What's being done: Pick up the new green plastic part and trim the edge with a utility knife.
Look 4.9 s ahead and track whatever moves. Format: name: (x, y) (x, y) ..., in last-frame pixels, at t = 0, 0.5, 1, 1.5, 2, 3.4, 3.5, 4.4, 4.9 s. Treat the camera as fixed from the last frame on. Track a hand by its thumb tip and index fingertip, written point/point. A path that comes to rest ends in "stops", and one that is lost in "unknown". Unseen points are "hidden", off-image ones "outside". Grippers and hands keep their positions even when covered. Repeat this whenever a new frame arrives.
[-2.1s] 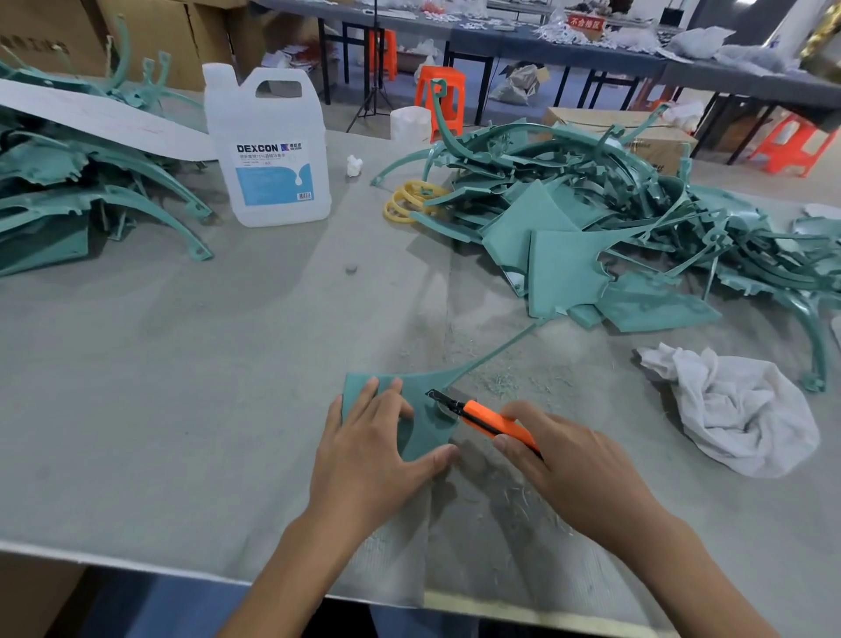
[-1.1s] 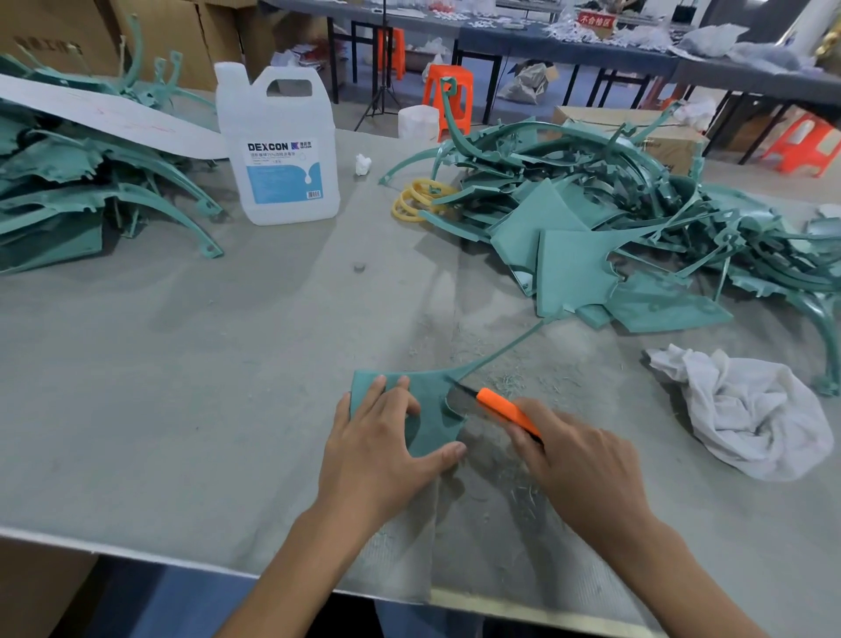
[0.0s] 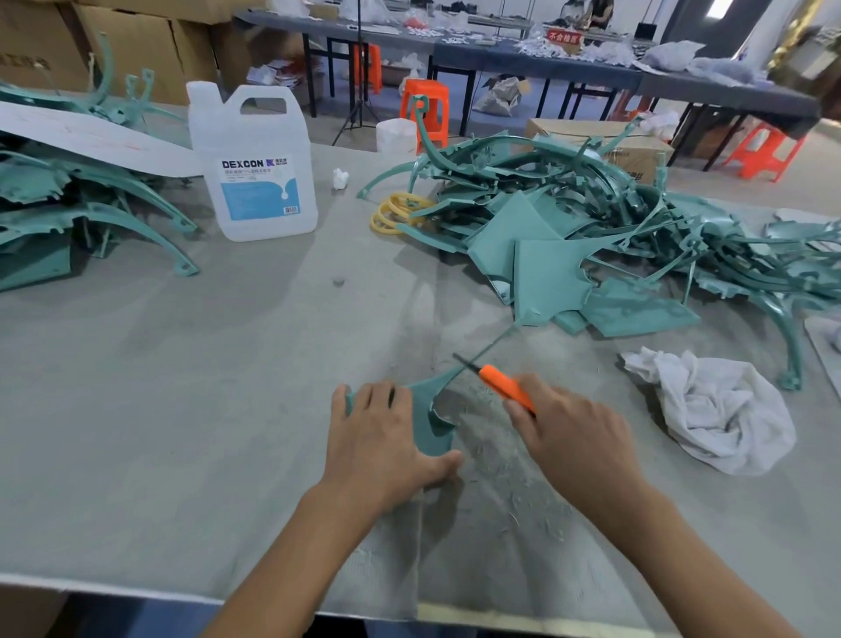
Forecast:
green plastic part with curved arm: (426, 414) (425, 416) (423, 420) (426, 420) (368, 413) (427, 313) (426, 301) (420, 289) (397, 296)
orange utility knife: (506, 385) (542, 335) (515, 391) (589, 315) (578, 311) (478, 429) (474, 433) (485, 427) (493, 436)
left hand: (465, 450)/(410, 394) (465, 451)/(411, 393) (463, 451)/(410, 390) (462, 451)/(410, 390) (466, 473)/(459, 406) (427, 393)/(423, 401) (423, 391)/(414, 402) (419, 383)/(414, 402) (412, 388)/(413, 399)
right hand: (505, 397)/(517, 395) (552, 337)/(552, 346) (517, 410)/(515, 388) (545, 341)/(578, 337) (537, 345)/(547, 345) (478, 438)/(478, 417) (475, 444)/(477, 423) (491, 445)/(494, 395) (498, 444)/(494, 440)

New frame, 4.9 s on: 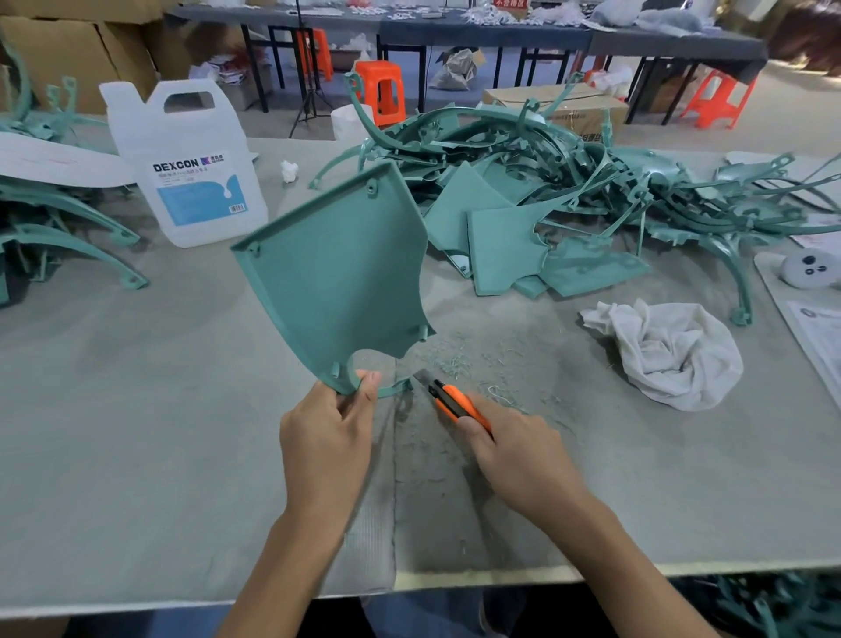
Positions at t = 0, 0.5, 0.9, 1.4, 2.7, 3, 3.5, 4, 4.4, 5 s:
green plastic part with curved arm: (342, 279) (345, 292) (276, 272) (396, 389) (470, 384) (473, 383) (449, 430) (437, 434) stops
orange utility knife: (459, 405) (445, 409) (466, 404) (505, 289) (492, 415) (501, 408) (481, 381) (465, 388) (468, 398) (464, 389)
left hand: (369, 369)/(372, 379) (371, 377)/(369, 409) (358, 371)/(366, 382) (417, 416)/(415, 444) (401, 409)/(403, 414) (402, 418)/(399, 423) (371, 410)/(367, 411) (400, 423)/(350, 390) (402, 424)/(375, 393) (402, 423)/(380, 397)
right hand: (463, 412)/(461, 409) (448, 417)/(431, 412) (467, 416)/(455, 400) (471, 346)/(489, 319) (494, 430)/(527, 433) (501, 421)/(535, 424) (486, 400)/(513, 417) (468, 402)/(462, 390) (474, 407)/(474, 401) (472, 393)/(481, 395)

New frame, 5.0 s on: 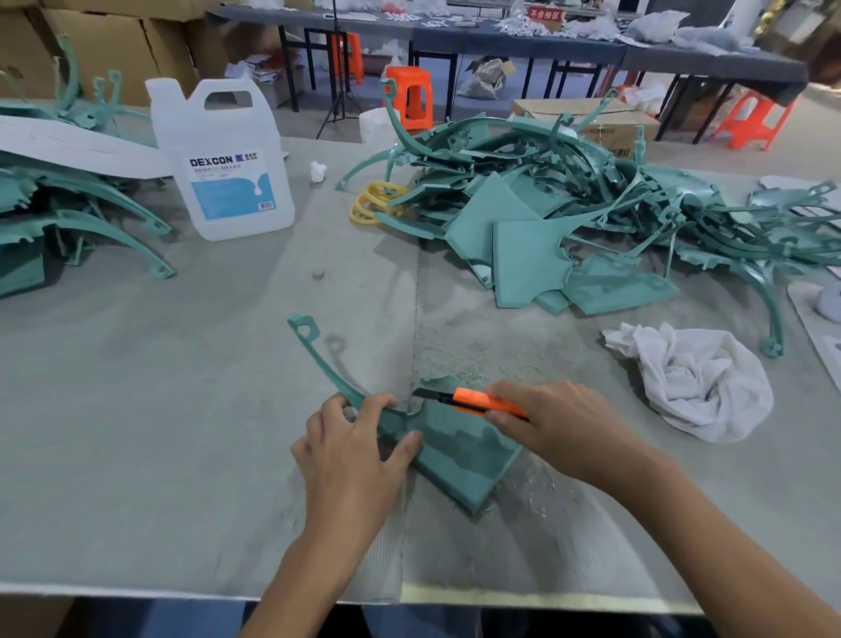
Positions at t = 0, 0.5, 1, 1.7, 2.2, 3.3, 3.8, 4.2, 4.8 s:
green plastic part with curved arm: (455, 447) (450, 444) (447, 442) (447, 425) (443, 385) (446, 386) (448, 383) stops
orange utility knife: (481, 403) (464, 401) (459, 400) (461, 385) (460, 352) (464, 349) (470, 341) (469, 341) (489, 334)
left hand: (416, 432)/(395, 404) (421, 432)/(391, 408) (421, 433)/(391, 409) (425, 416)/(392, 395) (429, 376)/(396, 359) stops
right hand: (489, 408)/(498, 410) (467, 414)/(471, 409) (463, 411)/(463, 378) (464, 397)/(465, 382) (464, 361)/(470, 360) (465, 352)/(460, 348) (471, 346)/(470, 353) (474, 346)/(472, 353) (493, 342)/(495, 350)

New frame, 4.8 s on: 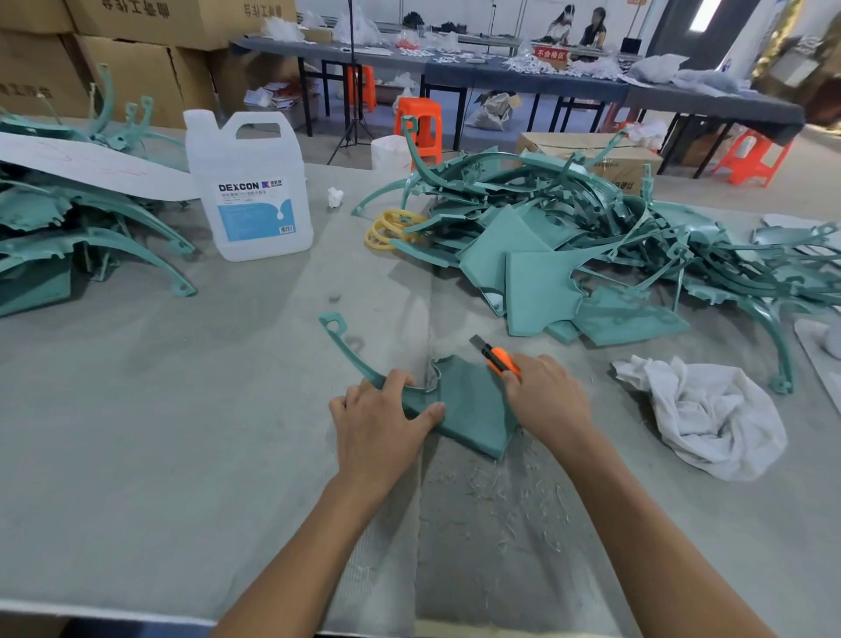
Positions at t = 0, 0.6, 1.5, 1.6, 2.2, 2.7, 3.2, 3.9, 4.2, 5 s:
green plastic part with curved arm: (467, 408) (467, 406) (457, 357) (457, 356) (490, 361) (474, 365) (472, 366) (449, 370) (379, 377) (386, 364)
orange utility knife: (502, 360) (509, 369) (489, 343) (494, 342) (588, 342) (524, 356) (536, 367) (606, 358) (535, 401) (473, 404)
left hand: (443, 400)/(412, 387) (440, 400)/(418, 361) (437, 338)/(419, 338) (436, 341)/(420, 337) (452, 378)/(455, 359) (442, 365)/(439, 363) (445, 369)/(438, 364) (422, 373)/(420, 369) (363, 411)/(372, 376) (404, 371)/(393, 349)
right hand: (506, 368)/(508, 377) (491, 391)/(504, 376) (490, 349)/(488, 358) (495, 349)/(500, 370) (592, 345)/(610, 372) (524, 368)/(525, 374) (537, 383)/(533, 364) (605, 371)/(600, 374) (537, 415)/(531, 414) (479, 412)/(470, 380)

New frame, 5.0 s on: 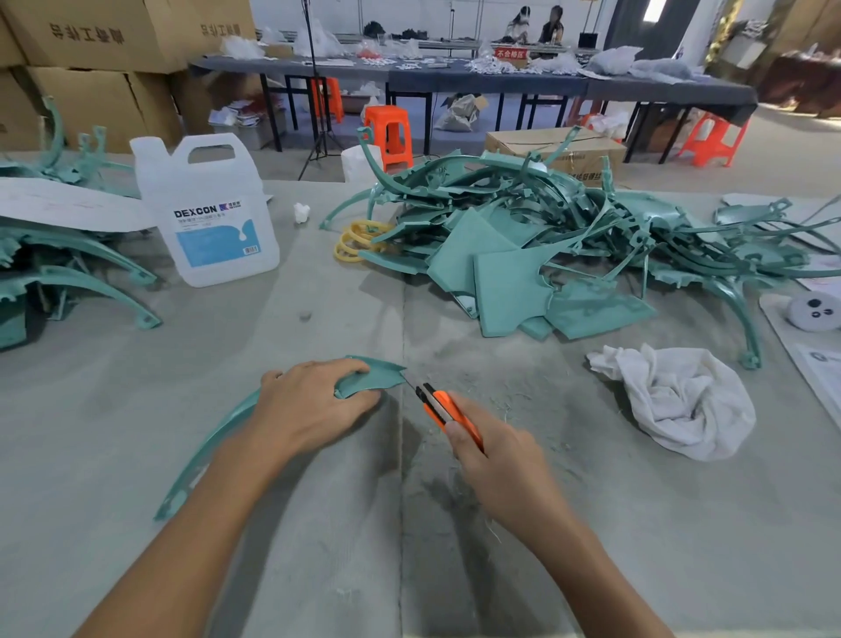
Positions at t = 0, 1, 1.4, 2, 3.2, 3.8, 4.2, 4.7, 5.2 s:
green plastic part with curved arm: (357, 380) (350, 362) (358, 362) (381, 371) (339, 334) (352, 333) (369, 316) (353, 324) (379, 347)
orange utility knife: (447, 413) (419, 382) (449, 385) (456, 385) (454, 458) (464, 382) (439, 413) (543, 339) (544, 331)
left hand: (375, 386)/(365, 365) (363, 364)/(363, 356) (361, 369)/(363, 361) (355, 378)/(371, 348) (336, 339)/(346, 365) (339, 336)/(345, 370) (352, 324)/(351, 358) (328, 332)/(323, 364) (348, 351)/(341, 393)
right hand: (453, 421)/(442, 389) (430, 389)/(422, 356) (453, 383)/(446, 375) (434, 373)/(429, 362) (455, 461)/(443, 444) (452, 388)/(442, 377) (418, 428)/(408, 404) (509, 351)/(503, 350) (517, 330)/(514, 335)

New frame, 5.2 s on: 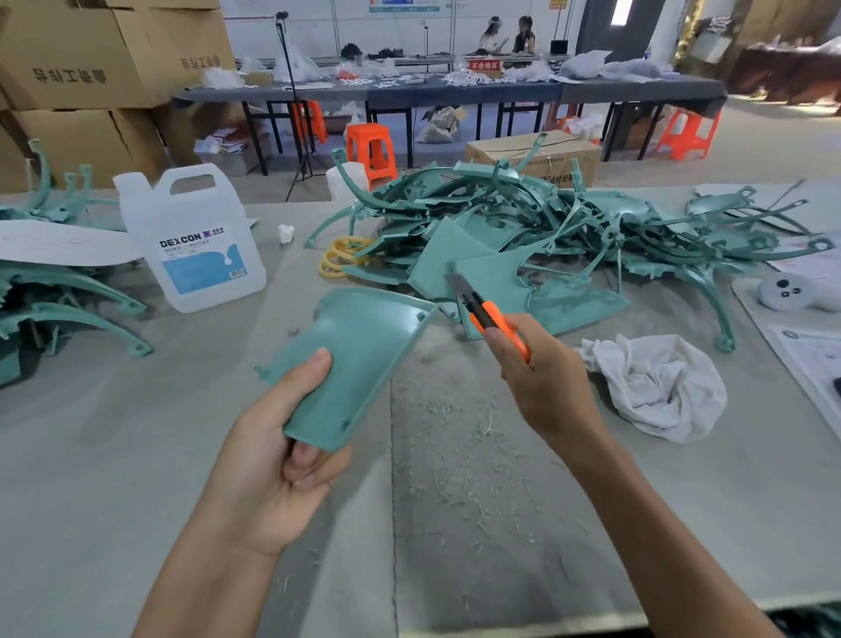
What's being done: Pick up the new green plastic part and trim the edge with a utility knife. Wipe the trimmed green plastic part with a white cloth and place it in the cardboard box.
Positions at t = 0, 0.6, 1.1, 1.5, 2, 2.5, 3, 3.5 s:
green plastic part with curved arm: (352, 353) (312, 329) (339, 360) (347, 407) (338, 407) (345, 364) (344, 369) (356, 375)
orange utility knife: (494, 325) (448, 413) (495, 375) (512, 418) (546, 431) stops
white cloth: (661, 384) (661, 384) (661, 384) (661, 384) (626, 368) (368, 345) (408, 348) (424, 365)
left hand: (323, 359)/(317, 398) (315, 347)/(337, 368) (319, 394)/(332, 447) (346, 435)/(363, 429) (326, 426)/(347, 403) (371, 371)/(404, 359) (303, 366)/(381, 340) (319, 368)/(326, 358)
right hand: (489, 329)/(488, 334) (458, 439)/(449, 430) (497, 387)/(503, 388) (514, 425)/(519, 423) (623, 379)/(635, 381) (367, 384)/(367, 343) (404, 368)/(394, 386) (429, 343)/(386, 351)

